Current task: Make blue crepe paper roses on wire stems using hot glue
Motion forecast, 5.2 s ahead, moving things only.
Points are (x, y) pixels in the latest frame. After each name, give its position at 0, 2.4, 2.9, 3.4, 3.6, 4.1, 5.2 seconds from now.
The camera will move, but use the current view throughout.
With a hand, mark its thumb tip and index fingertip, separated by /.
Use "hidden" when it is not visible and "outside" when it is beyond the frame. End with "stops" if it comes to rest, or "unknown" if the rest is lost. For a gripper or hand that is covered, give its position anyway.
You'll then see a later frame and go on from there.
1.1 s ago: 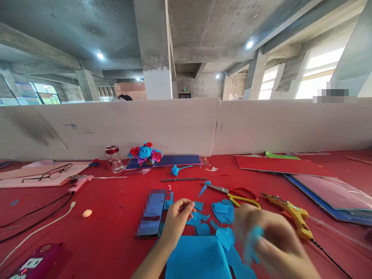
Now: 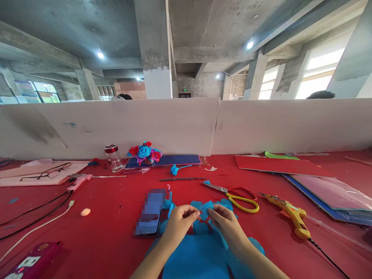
yellow hot glue gun: (292, 212) (275, 202) (240, 184) (236, 195) (238, 195) (241, 201) (250, 198)
wire stem with blue paper bud: (200, 209) (196, 192) (198, 197) (199, 198) (197, 196) (199, 196) (200, 218)
blue crepe paper petal: (207, 209) (198, 239) stops
left hand: (200, 210)/(202, 215) (191, 199)/(191, 205) (190, 204)/(195, 202) (189, 206)/(196, 204) (188, 204)/(195, 203) (190, 203)/(196, 203) (197, 212)/(200, 216)
right hand: (207, 208)/(207, 213) (272, 209)/(276, 210) (228, 195)/(237, 201) (226, 201)/(235, 206) (229, 197)/(235, 206) (229, 203)/(229, 210) (235, 198)/(233, 206)

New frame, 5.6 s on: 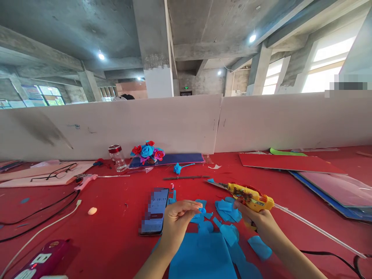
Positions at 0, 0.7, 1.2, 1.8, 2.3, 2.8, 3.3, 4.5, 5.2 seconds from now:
yellow hot glue gun: (253, 198) (250, 206) (253, 209) (254, 207) (250, 209) (249, 215) (249, 214) (237, 208) (237, 207)
wire stem with blue paper bud: (202, 210) (200, 191) (210, 217) (209, 217) (206, 217) (208, 216) (208, 215) (199, 204) (199, 204)
left hand: (200, 208)/(201, 212) (198, 199)/(199, 199) (205, 211)/(208, 213) (206, 213)/(208, 215) (202, 211)/(204, 214) (202, 210)/(204, 215) (203, 210)/(204, 213) (194, 206)/(198, 208) (193, 207)/(197, 209)
right hand: (237, 201)/(239, 209) (231, 209)/(240, 218) (236, 211)/(235, 215) (235, 211)/(235, 212) (234, 213)/(231, 212) (231, 219)/(228, 213) (232, 218)/(229, 214) (227, 213)/(224, 208) (228, 215)/(225, 212)

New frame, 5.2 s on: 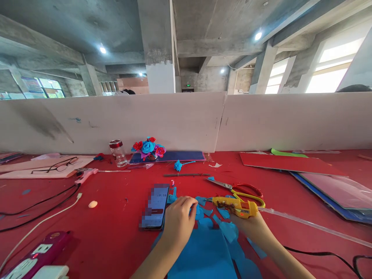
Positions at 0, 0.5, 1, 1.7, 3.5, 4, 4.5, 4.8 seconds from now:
yellow hot glue gun: (238, 205) (239, 206) (237, 207) (240, 205) hidden (307, 210) stops
wire stem with blue paper bud: (200, 201) (200, 201) (200, 202) (201, 201) (201, 188) (200, 187) (198, 185) (201, 189)
blue crepe paper petal: (204, 233) (204, 233) (204, 233) (204, 233) (204, 233) (206, 232) (207, 226) (207, 224)
left hand: (194, 204)/(198, 206) (193, 204)/(197, 205) (194, 203)/(198, 205) (194, 202)/(197, 204) (193, 195)/(195, 197) (192, 196)/(195, 198) (193, 194)/(194, 198) (194, 197)/(196, 200)

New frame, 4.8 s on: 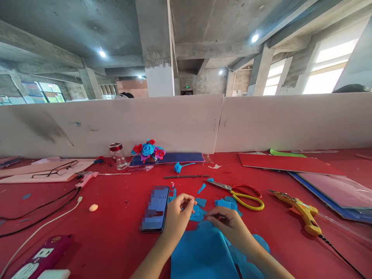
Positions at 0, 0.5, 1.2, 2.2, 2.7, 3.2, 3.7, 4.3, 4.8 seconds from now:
wire stem with blue paper bud: (200, 191) (202, 194) (207, 201) (209, 205) (208, 214) (208, 196) (206, 206) (208, 211) (207, 210)
blue crepe paper petal: (206, 225) (205, 225) (213, 207) (210, 223) (210, 222) (218, 216) (216, 207) (213, 209) (213, 208)
left hand: (193, 199)/(195, 202) (194, 202)/(198, 203) (196, 207)/(201, 206) (199, 205)/(202, 207) (202, 211)/(205, 218) (199, 202)/(203, 204) (197, 207)/(202, 208) (199, 211)/(205, 211) (200, 211)/(206, 211)
right hand: (206, 220)/(203, 220) (210, 219)/(211, 222) (216, 204)/(218, 213) (213, 222)/(220, 229) (214, 218)/(219, 224) (219, 210)/(224, 217) (221, 205)/(222, 209) (216, 208)/(213, 209) (215, 209)/(211, 207)

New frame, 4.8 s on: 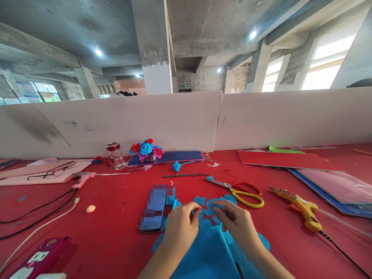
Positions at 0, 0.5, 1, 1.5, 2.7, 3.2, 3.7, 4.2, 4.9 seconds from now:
blue crepe paper petal: (212, 207) (212, 207) (212, 208) (212, 206) (216, 210) (216, 211) (219, 210) stops
left hand: (199, 210)/(205, 209) (200, 211)/(206, 210) (199, 210)/(204, 210) (199, 211)/(204, 211) (198, 216)/(203, 218) (199, 216)/(205, 217) (202, 211)/(206, 213) (206, 213)/(209, 215) (207, 213)/(209, 215)
right hand: (214, 207)/(211, 206) (215, 206)/(211, 204) (215, 205)/(210, 202) (215, 209)/(210, 204) (213, 214)/(208, 211) (214, 215)/(208, 211) (219, 209)/(218, 192) (216, 208)/(216, 211) (216, 209)/(216, 212)

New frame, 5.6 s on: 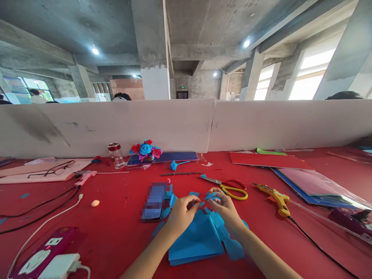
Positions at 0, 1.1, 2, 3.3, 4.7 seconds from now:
wire stem with blue paper bud: (203, 203) (203, 204) (206, 194) (207, 200) (201, 205)
blue crepe paper petal: (210, 197) (215, 199) (212, 195) (211, 197) (206, 203)
left hand: (201, 203)/(205, 204) (204, 204)/(207, 208) (199, 198)/(205, 199) (199, 202)/(205, 204) (192, 209)/(199, 207)
right hand: (207, 198)/(206, 200) (219, 191)/(219, 194) (218, 192)/(215, 195) (210, 199)/(211, 200) (207, 205)/(203, 206)

